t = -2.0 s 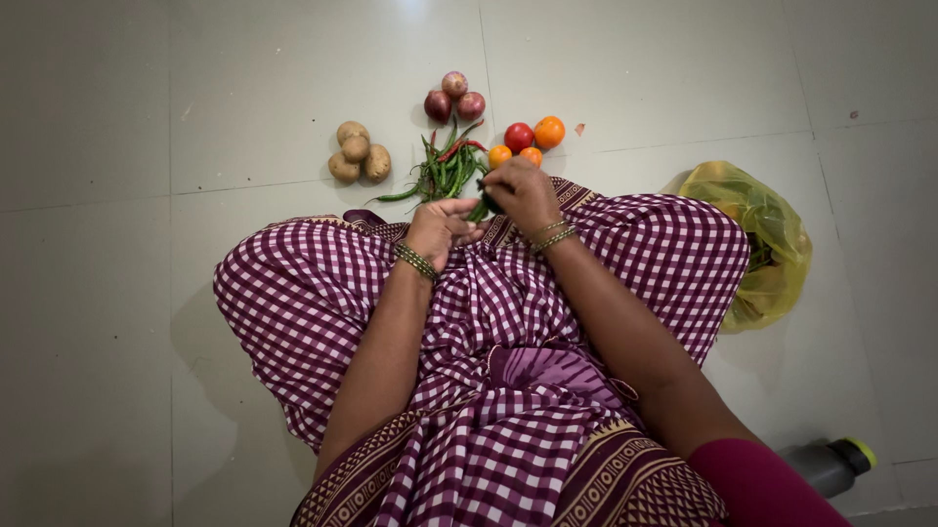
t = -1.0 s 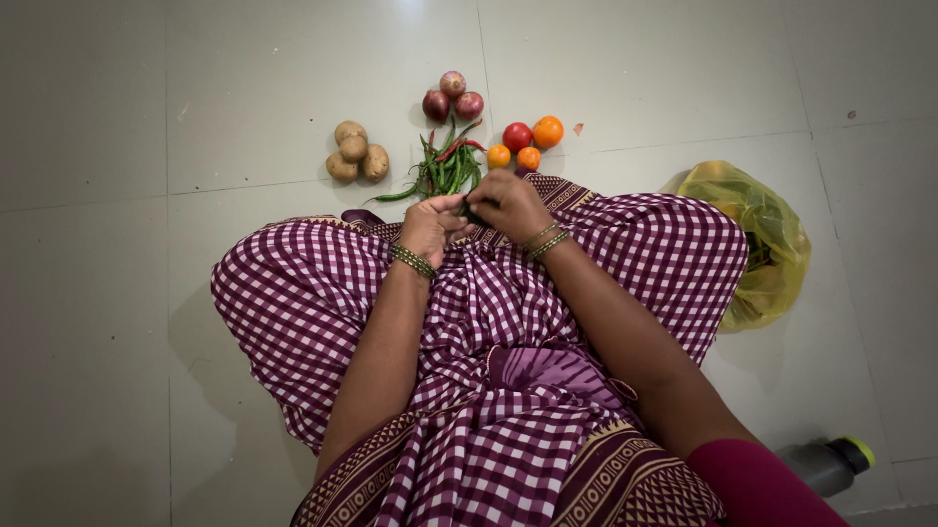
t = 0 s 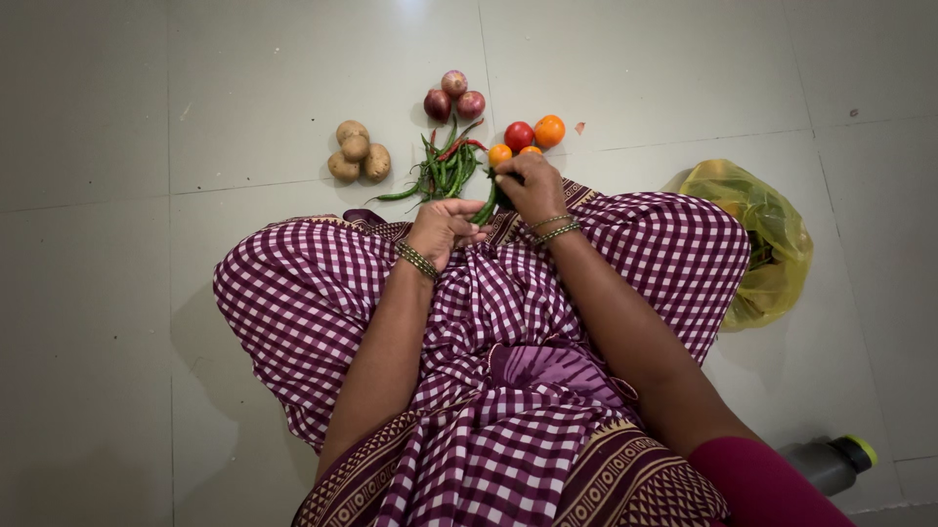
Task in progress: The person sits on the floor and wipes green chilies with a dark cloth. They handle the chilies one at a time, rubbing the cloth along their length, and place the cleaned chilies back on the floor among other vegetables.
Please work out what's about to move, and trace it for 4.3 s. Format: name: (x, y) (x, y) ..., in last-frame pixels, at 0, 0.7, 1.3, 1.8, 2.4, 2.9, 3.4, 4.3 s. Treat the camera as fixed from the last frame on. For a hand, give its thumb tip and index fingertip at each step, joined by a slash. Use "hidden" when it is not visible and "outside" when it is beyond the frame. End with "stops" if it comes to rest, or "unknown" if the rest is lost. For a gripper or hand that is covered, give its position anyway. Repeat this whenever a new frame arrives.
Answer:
dark cloth: (504, 195) (504, 194) (501, 195) (485, 203) (482, 208) (477, 213) (482, 212) (502, 186)
small bunch of green chilies: (485, 209) (485, 207) (483, 208) (469, 206) (467, 207) (463, 207) (467, 208) (492, 209)
left hand: (473, 226)/(483, 204) (472, 223)/(483, 202) (471, 221)/(482, 200) (464, 213)/(471, 195) (464, 215)/(468, 195) (462, 211)/(468, 192) (465, 215)/(469, 196) (483, 228)/(491, 204)
right hand: (500, 178)/(501, 170) (499, 176)/(501, 167) (495, 178)/(496, 169) (478, 188)/(478, 182) (478, 197)/(477, 186) (474, 202)/(472, 194) (478, 198)/(477, 192) (497, 170)/(498, 162)

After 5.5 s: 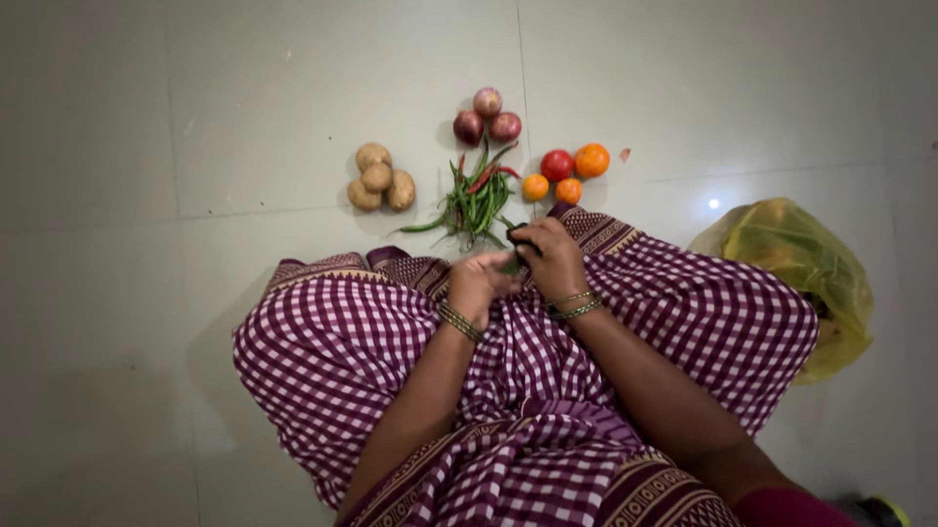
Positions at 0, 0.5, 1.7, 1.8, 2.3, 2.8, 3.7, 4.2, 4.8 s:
dark cloth: (522, 240) (509, 243) (506, 250) (526, 245) (530, 245) (526, 229) (500, 246) (563, 215) (644, 192)
small bunch of green chilies: (513, 262) (500, 258) (494, 259) (517, 262) (523, 266) (516, 255) (487, 246) (480, 236) (478, 234)
left hand: (505, 279)/(510, 256) (498, 267)/(502, 246) (498, 269)/(503, 247) (507, 278)/(515, 257) (514, 282)/(520, 263) (509, 269)/(514, 245) (491, 256)/(500, 235) (479, 239)/(482, 224) (465, 221)/(471, 216)
right hand: (523, 250)/(517, 234) (510, 245)/(500, 237) (511, 253)/(506, 237) (526, 244)/(522, 226) (531, 233)/(527, 216) (528, 225)/(523, 209) (504, 246)/(496, 231) (571, 203)/(574, 185) (668, 184)/(681, 167)

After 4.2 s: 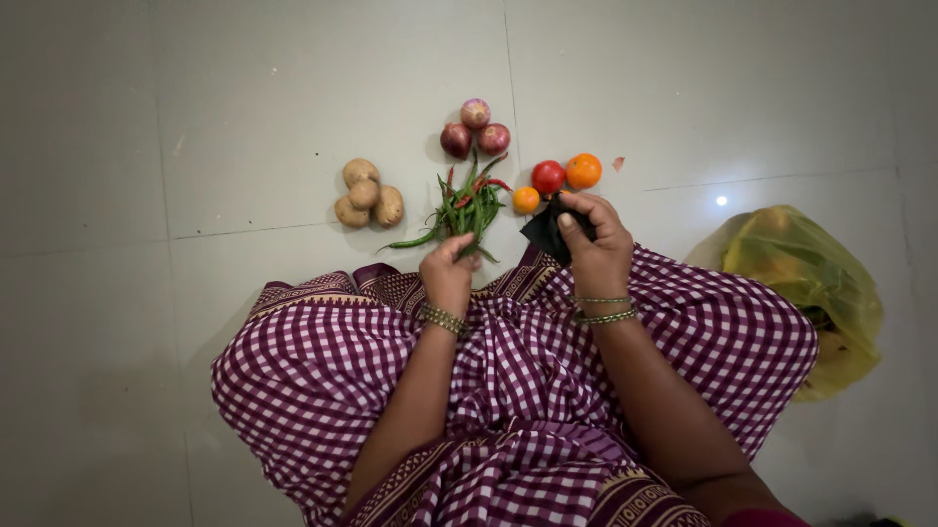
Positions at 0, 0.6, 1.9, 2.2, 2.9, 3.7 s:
dark cloth: (554, 230) (638, 205) hidden hidden (638, 301) (438, 261)
left hand: (470, 252)/(474, 236) (456, 233)/(462, 228) (469, 245)/(473, 230) (472, 246)/(474, 231) (493, 265)/(502, 254) (423, 235)/(445, 236)
right hand: (562, 217)/(565, 198) (662, 197)/(676, 179) (784, 294)/(798, 281) (775, 313)/(784, 303) (620, 262)/(630, 224) (465, 289)/(439, 256)

